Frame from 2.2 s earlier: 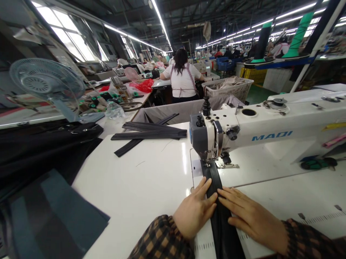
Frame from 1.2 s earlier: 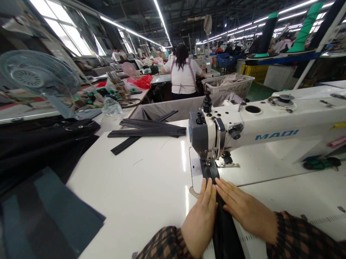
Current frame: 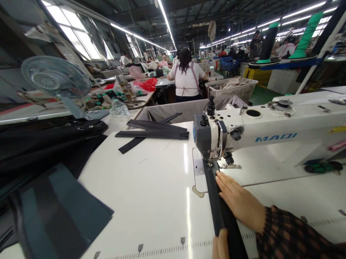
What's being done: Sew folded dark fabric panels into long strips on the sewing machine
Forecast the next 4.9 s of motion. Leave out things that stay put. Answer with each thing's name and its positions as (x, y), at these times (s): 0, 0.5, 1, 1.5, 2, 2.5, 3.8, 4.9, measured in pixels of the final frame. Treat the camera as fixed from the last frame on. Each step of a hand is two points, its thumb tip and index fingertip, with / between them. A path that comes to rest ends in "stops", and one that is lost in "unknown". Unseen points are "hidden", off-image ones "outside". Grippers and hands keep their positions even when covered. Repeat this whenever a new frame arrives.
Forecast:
folded black fabric strip: (224, 212) (225, 209) (224, 202) (222, 197) (219, 190) (217, 182) (215, 175) (216, 176)
left hand: (229, 252)/(227, 227) (215, 190)/(213, 178) (215, 193)/(214, 179) (218, 197)/(217, 181) (216, 195)/(215, 177) (216, 190)/(219, 176) (216, 190)/(216, 177) (221, 215)/(228, 209)
right hand: (221, 196)/(214, 180) (225, 208)/(218, 190) (230, 202)/(219, 184) (228, 208)/(217, 193) (227, 201)/(215, 186) (223, 195)/(213, 180) (227, 200)/(215, 187) (233, 217)/(227, 215)

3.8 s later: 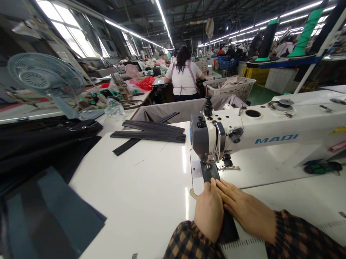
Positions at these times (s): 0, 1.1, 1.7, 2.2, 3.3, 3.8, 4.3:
folded black fabric strip: (213, 177) (214, 179) (213, 176) (212, 171) (202, 140) (193, 134) (185, 137)
left hand: (215, 193)/(215, 180) (219, 220)/(227, 214) (218, 204)/(219, 192) (215, 198)/(217, 183) (201, 181)/(211, 174) (198, 172)/(206, 169) (188, 147)/(187, 143)
right hand: (226, 204)/(214, 190) (233, 222)/(226, 220) (229, 221)/(223, 219) (226, 207)/(216, 205) (217, 179)/(213, 180) (218, 181)/(212, 181) (217, 187)/(209, 184)

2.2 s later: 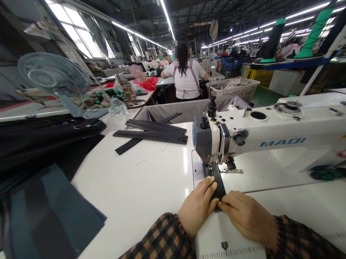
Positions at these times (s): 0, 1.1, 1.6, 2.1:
folded black fabric strip: (214, 173) (205, 141) (195, 135) (187, 137)
left hand: (217, 201)/(220, 186) (203, 183)/(213, 176) (200, 173)/(209, 171) (191, 148)/(189, 143)
right hand: (228, 211)/(218, 209) (220, 181)/(215, 182) (221, 184)/(214, 183) (219, 189)/(210, 187)

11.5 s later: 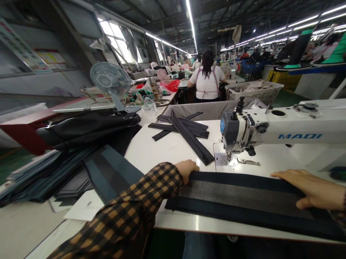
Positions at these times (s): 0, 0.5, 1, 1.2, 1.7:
dark fabric panel with gray stripe: (246, 199) (246, 206) (209, 213) (230, 210) (238, 202)
left hand: (187, 183)/(197, 177) (187, 195)/(196, 189) (203, 190)/(213, 187) (228, 196)/(236, 194) (241, 193)/(245, 188)
right hand: (299, 201)/(276, 178) (307, 210)/(286, 201) unknown

